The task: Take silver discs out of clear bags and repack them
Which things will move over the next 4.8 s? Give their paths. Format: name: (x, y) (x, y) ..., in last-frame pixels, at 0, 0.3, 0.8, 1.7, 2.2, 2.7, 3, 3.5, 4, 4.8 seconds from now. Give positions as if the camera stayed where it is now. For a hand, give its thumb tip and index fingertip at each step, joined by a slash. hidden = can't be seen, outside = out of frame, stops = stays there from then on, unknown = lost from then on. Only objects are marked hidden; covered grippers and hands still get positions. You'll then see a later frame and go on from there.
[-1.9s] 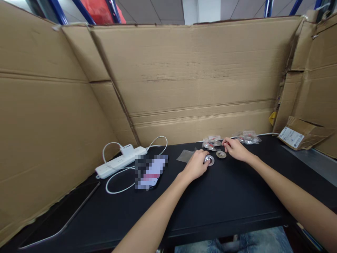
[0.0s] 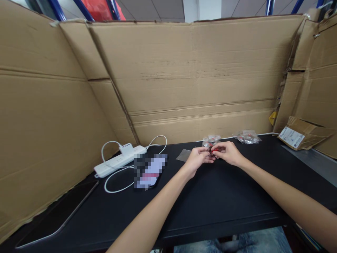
left hand: (213, 153)/(216, 152) (214, 152)/(215, 150) (215, 152)/(213, 149) (212, 152)/(213, 149) (210, 154)/(211, 150) (207, 154)/(208, 149) (207, 151)/(206, 149) (204, 152)/(203, 149) (207, 153)/(206, 151) (214, 149)/(210, 155)
right hand: (212, 153)/(211, 151) (214, 151)/(212, 152) (213, 151)/(212, 152) (213, 151)/(214, 150) (209, 154)/(211, 152) (208, 159)/(208, 147) (208, 157)/(209, 147) (208, 156)/(209, 147) (210, 159)/(208, 149) (212, 151)/(211, 149)

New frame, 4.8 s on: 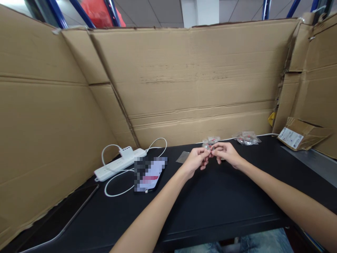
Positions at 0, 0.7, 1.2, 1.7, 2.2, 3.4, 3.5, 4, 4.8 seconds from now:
silver disc: (210, 150) (224, 146) (210, 155) (207, 156) (204, 159) stops
silver disc: hidden (221, 156) (221, 156) (221, 156) (221, 156) (221, 156) (220, 157) (215, 154) (207, 150)
left hand: (214, 150)/(210, 157) (202, 146)/(198, 151) (216, 156)/(213, 157) (210, 156)/(209, 157) (205, 159)/(205, 159) (201, 154)/(200, 154) (200, 152)/(200, 153) (209, 151)/(208, 148) (206, 153)/(209, 154)
right hand: (211, 152)/(211, 150) (221, 144)/(218, 144) (209, 162)/(206, 155) (214, 155)/(209, 149) (221, 156)/(218, 158) (223, 151)/(223, 153) (222, 154)/(222, 156) (216, 149)/(215, 150) (211, 152)/(207, 152)

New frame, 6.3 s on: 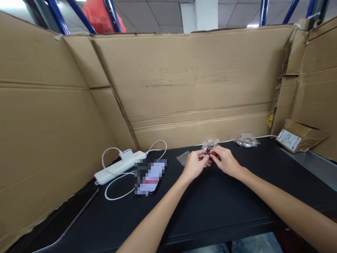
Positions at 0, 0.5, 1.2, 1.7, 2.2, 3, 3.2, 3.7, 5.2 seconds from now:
left hand: (211, 156)/(213, 155) (212, 157)/(213, 155) (212, 158)/(215, 155) (213, 157)/(215, 155) (211, 157)/(215, 155) (209, 156)/(213, 153) (210, 157)/(213, 155) (210, 158)/(211, 156) (201, 157)/(200, 155)

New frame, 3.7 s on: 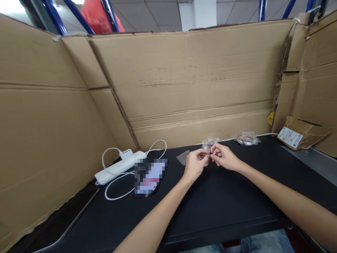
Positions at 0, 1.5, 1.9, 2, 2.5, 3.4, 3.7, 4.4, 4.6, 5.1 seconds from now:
silver disc: hidden (204, 161) (204, 161) (203, 160) (203, 154) (206, 153) (207, 152) (209, 153) stops
left hand: (210, 157)/(211, 155) (201, 156)/(200, 154) (205, 160)/(205, 160) (205, 160)/(205, 159) (207, 152)/(204, 153) (212, 153)/(208, 154) (210, 151)/(209, 152) (207, 148)/(206, 148) stops
right hand: (210, 156)/(212, 154) (213, 152)/(211, 149) (213, 152)/(212, 149) (212, 152)/(211, 149) (217, 145)/(213, 147) (210, 153)/(209, 149) (210, 153)/(209, 148) (209, 153)/(206, 148) (209, 153)/(206, 150) (207, 157)/(206, 147)

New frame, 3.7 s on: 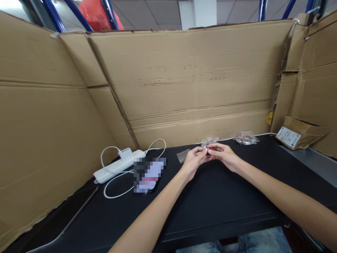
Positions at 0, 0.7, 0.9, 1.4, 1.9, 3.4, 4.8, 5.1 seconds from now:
silver disc: (206, 151) (208, 152) (209, 152) (209, 151) (210, 150) (211, 145) (207, 155) (210, 155)
small clear plastic bag: (183, 156) (183, 156) (183, 156) (183, 156) (183, 156) (190, 155) (205, 163) (206, 164)
left hand: (209, 150)/(208, 151) (206, 147)/(205, 147) (207, 148)/(206, 148) (206, 146)/(206, 148) (207, 147)/(207, 147) (192, 146)/(191, 150) (211, 165)/(204, 158) (205, 163)/(201, 157)
right hand: (209, 152)/(208, 147) (208, 152)/(205, 147) (208, 153)/(205, 149) (206, 156)/(205, 146) (210, 154)/(208, 149) (214, 148)/(214, 147) (211, 157)/(211, 157) (215, 158)/(215, 158)

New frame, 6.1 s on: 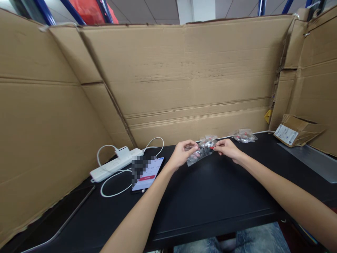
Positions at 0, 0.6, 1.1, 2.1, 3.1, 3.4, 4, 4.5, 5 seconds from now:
silver disc: (209, 145) (206, 150) (205, 152) (205, 155) (209, 159) (209, 157) (210, 156) (207, 154) (209, 158)
silver disc: (210, 145) (207, 149) (205, 152) (205, 154) (210, 158) (209, 157) (210, 155) (208, 153) (209, 157)
small clear plastic bag: (198, 155) (200, 157) (203, 161) (204, 160) (209, 159) (208, 157) (209, 154) (207, 152) (208, 156)
left hand: (201, 148)/(198, 148) (205, 150)/(204, 148) (210, 157)/(209, 151) (209, 153)/(205, 151) (208, 152)/(206, 150) (206, 149)/(206, 149) (203, 145)/(204, 144) (204, 148)/(202, 146) (209, 150)/(207, 150)
right hand: (213, 149)/(215, 151) (209, 153)/(211, 153) (209, 156)/(209, 155) (207, 152)/(208, 153) (208, 150)/(210, 151) (210, 147)/(210, 147) (213, 143)/(212, 142) (212, 145)/(210, 139) (208, 150)/(209, 148)

